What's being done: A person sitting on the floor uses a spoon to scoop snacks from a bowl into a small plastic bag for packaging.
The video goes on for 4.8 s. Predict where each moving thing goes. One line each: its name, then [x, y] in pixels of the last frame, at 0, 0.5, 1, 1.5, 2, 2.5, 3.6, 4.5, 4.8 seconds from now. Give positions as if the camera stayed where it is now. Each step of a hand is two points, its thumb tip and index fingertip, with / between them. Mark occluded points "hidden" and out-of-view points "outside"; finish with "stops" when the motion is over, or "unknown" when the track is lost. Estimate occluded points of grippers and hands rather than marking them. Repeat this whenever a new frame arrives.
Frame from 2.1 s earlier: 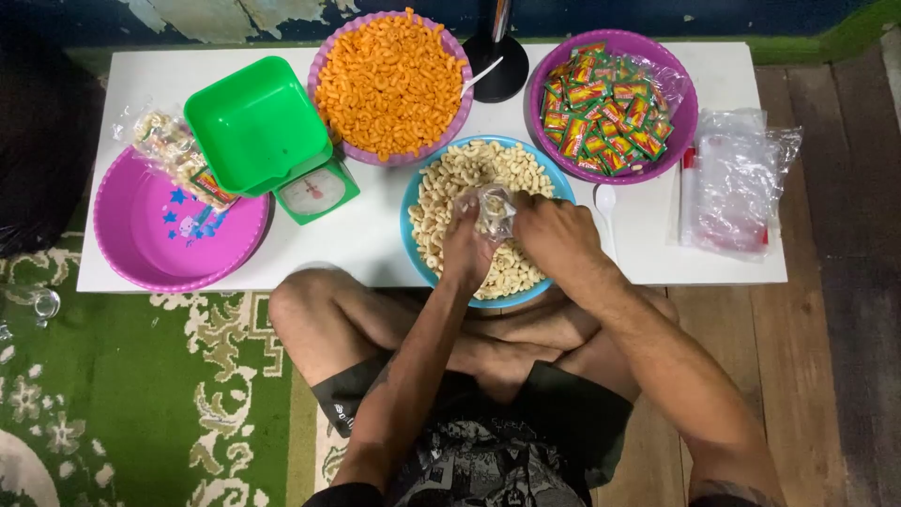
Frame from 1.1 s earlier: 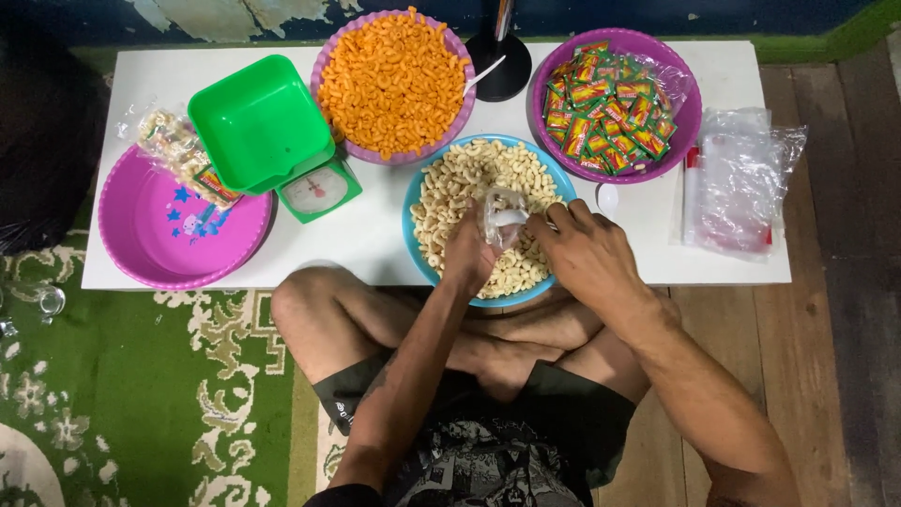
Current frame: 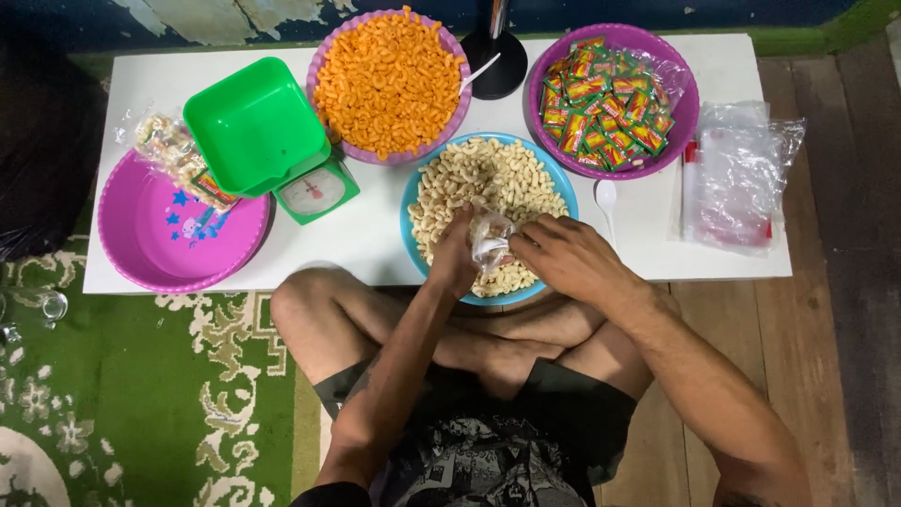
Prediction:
small clear plastic snack bag: [490, 239] [483, 243] [463, 251] [463, 254] [472, 243] [483, 209] [498, 219] [467, 231] [466, 236]
white plastic spoon: [500, 245] [530, 223] [547, 186] [539, 191] [530, 195] [544, 182] [511, 221] [602, 217] [589, 264]
left hand: [475, 197]/[474, 201] [464, 218]/[478, 216] [427, 224]/[465, 226] [427, 226]/[458, 224] [436, 222]/[465, 217] [448, 198]/[467, 183] [512, 231]/[489, 207] [443, 205]/[462, 210] [438, 210]/[463, 216]
right hand: [518, 248]/[521, 245] [561, 233]/[568, 233] [557, 197]/[568, 195] [555, 202]/[560, 198] [544, 206]/[546, 205] [561, 195]/[564, 189] [539, 232]/[538, 230] [622, 226]/[631, 225] [608, 257]/[613, 262]

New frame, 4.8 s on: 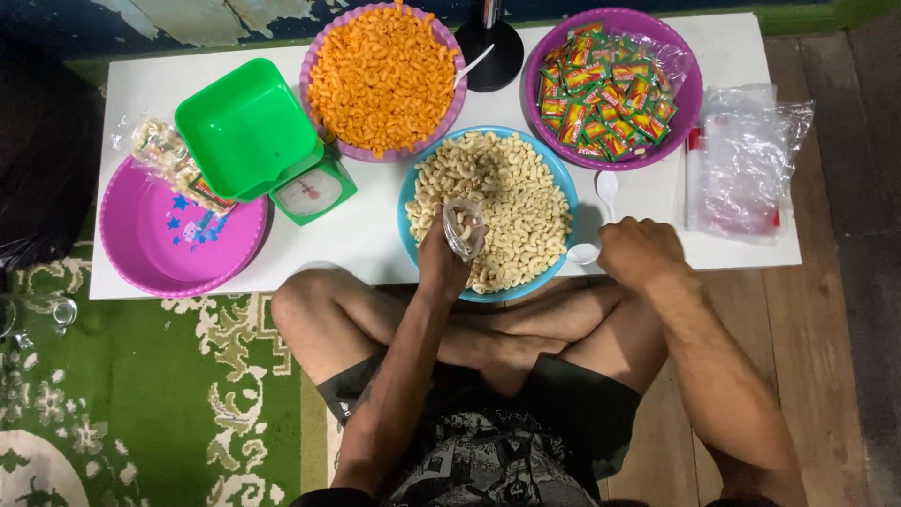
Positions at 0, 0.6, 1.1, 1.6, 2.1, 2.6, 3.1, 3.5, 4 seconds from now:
small clear plastic snack bag: [463, 228] [466, 230] [475, 213] [497, 209] [491, 211] [493, 219] [492, 229] [478, 225] [458, 222]
white plastic spoon: [590, 253] [554, 231] [556, 213] [512, 202] [518, 214] [510, 227] [499, 237] [521, 199] [553, 193]
left hand: [434, 203]/[459, 207] [434, 208]/[462, 209] [457, 196]/[447, 195] [480, 203]/[480, 189] [472, 197]/[483, 191] [480, 203]/[487, 202] [482, 193]/[496, 209] [449, 193]/[472, 206] [445, 216]/[448, 205]
right hand: [609, 245]/[615, 251] [566, 234]/[573, 235] [582, 226]/[584, 222] [540, 216]/[538, 213] [553, 229]/[549, 217] [542, 228]/[549, 229] [524, 242]/[529, 245] [551, 205]/[557, 207] [572, 210]/[577, 211]

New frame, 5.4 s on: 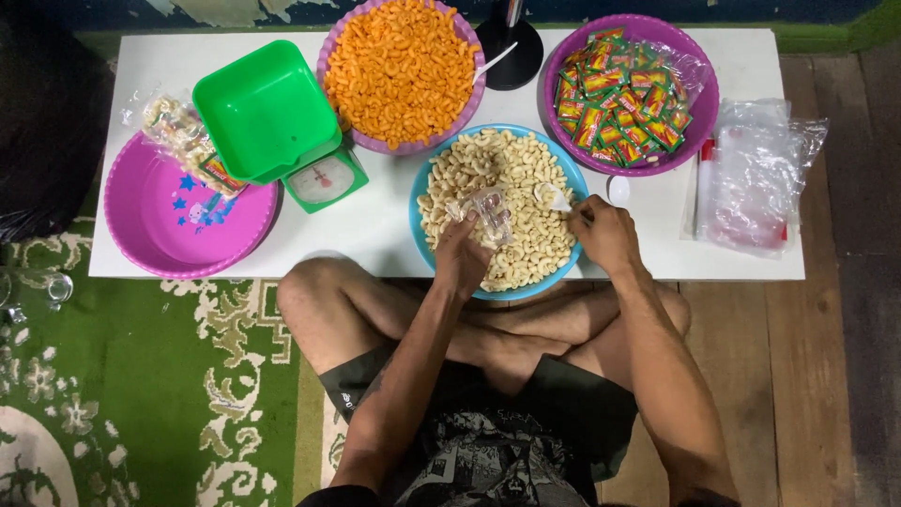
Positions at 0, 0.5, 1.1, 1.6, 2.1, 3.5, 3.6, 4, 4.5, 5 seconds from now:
small clear plastic snack bag: [486, 215] [485, 216] [493, 201] [498, 210] [515, 221] [516, 246] [516, 246] [467, 233] [442, 253] [440, 260]
white plastic spoon: [562, 204] [562, 204] [550, 191] [523, 212] [531, 212] [531, 234] [535, 233] [570, 227] [541, 221] [491, 126]
left hand: [480, 199]/[469, 194] [476, 209]/[472, 211] [466, 168]/[478, 174] [469, 186]/[491, 192] [510, 174]/[503, 192] [517, 209]/[521, 221] [513, 213]/[517, 219] [449, 203]/[472, 213] [419, 224]/[448, 238] [416, 233]/[446, 246]
right hand: [576, 220]/[579, 216] [578, 219]/[581, 215] [569, 207]/[572, 206] [555, 226]/[554, 226] [563, 218]/[560, 220] [557, 241]/[565, 242] [561, 241]/[567, 235] [590, 239]/[593, 227] [559, 233]/[558, 225] [515, 126]/[509, 121]

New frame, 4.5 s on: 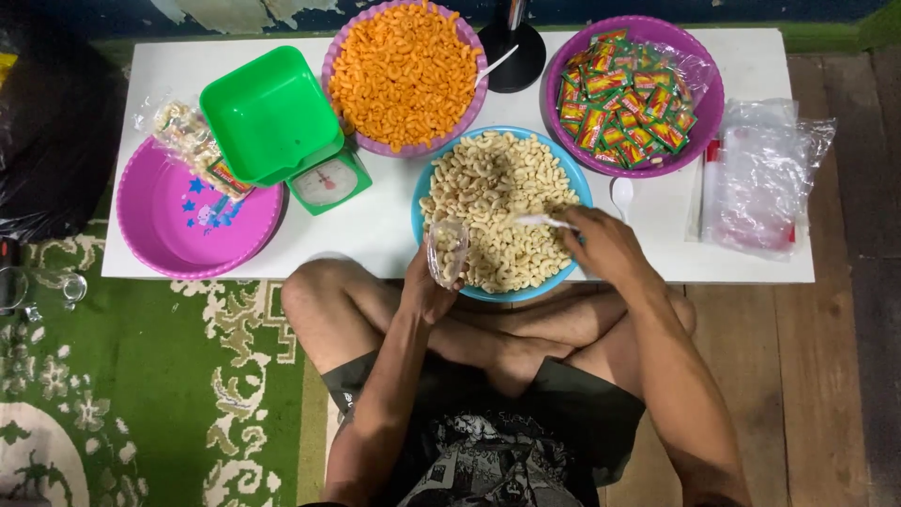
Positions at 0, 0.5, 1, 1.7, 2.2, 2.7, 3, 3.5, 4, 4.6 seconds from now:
small clear plastic snack bag: [448, 252] [445, 259] [446, 259] [451, 268] [437, 263] [470, 206] [475, 205] [482, 204] [492, 198] [495, 195]
white plastic spoon: [546, 221] [498, 127] [516, 167] [467, 154] [503, 180] [572, 184] [556, 200] [554, 207] [553, 187] [513, 187]
left hand: [425, 223]/[453, 238] [422, 232]/[451, 246] [421, 232]/[453, 247] [429, 241]/[458, 255] [412, 238]/[443, 248] [463, 202]/[459, 194] [462, 198]/[456, 204] [446, 178]/[458, 194] [454, 174]/[473, 174] [464, 180]/[488, 186]
right hand: [565, 233]/[564, 225] [521, 127]/[515, 122] [543, 170]/[541, 165] [482, 153]/[479, 146] [525, 175]/[522, 170] [594, 196]/[594, 189] [569, 215]/[571, 208] [568, 216]/[574, 214] [575, 201]/[575, 192] [545, 198]/[546, 199]

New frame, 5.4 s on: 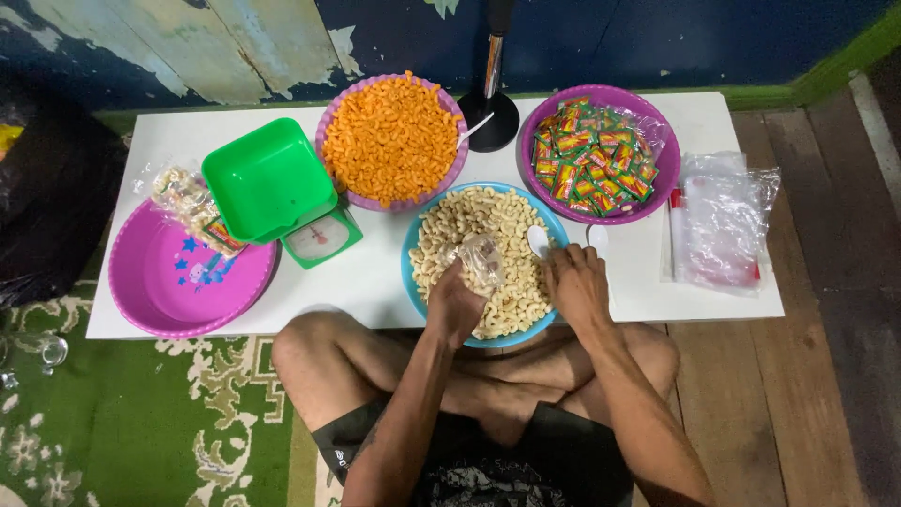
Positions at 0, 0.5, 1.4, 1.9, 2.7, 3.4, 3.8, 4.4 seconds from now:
small clear plastic snack bag: [479, 263] [482, 272] [491, 267] [506, 267] [508, 272] [493, 268] [502, 268] [496, 253]
left hand: [458, 252]/[478, 241] [465, 261]/[461, 270] [465, 285]/[466, 255] [487, 261]/[479, 251] [484, 267]/[478, 251] [479, 264]/[470, 247] [499, 271]/[502, 256] [446, 254]/[446, 234]
right hand: [547, 264]/[553, 258] [504, 298]/[503, 291] [520, 274]/[509, 259] [528, 266]/[525, 245] [536, 270]/[531, 250] [506, 286]/[499, 270] [518, 275]/[520, 272] [524, 267]/[521, 260]

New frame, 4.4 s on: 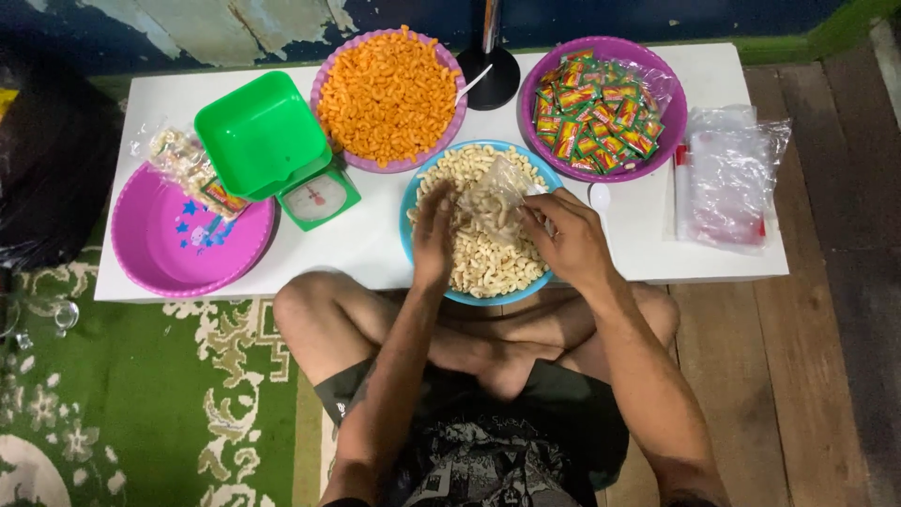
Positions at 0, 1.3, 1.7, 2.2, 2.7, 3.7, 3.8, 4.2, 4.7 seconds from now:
small clear plastic snack bag: [496, 201] [454, 232] [457, 231] [468, 220] [481, 201] [482, 212] [482, 213] [478, 220] [472, 239]
white plastic spoon: hidden [553, 177] [544, 194] [545, 185] [540, 179] [502, 204] [503, 207] [524, 194] [562, 193]
left hand: [445, 203]/[445, 184] [412, 207]/[455, 220] [416, 209]/[461, 216] [431, 202]/[459, 209] [446, 193]/[467, 194] [448, 189]/[481, 193] [449, 192]/[479, 194] [449, 194]/[477, 192] [439, 218]/[461, 207]
right hand: [523, 214]/[521, 207] [578, 193]/[575, 189] [560, 207]/[558, 200] [570, 203]/[567, 197] [569, 199]/[567, 189] [538, 211]/[530, 208] [537, 210]/[532, 211] [559, 205]/[562, 205] [587, 209]/[587, 207]

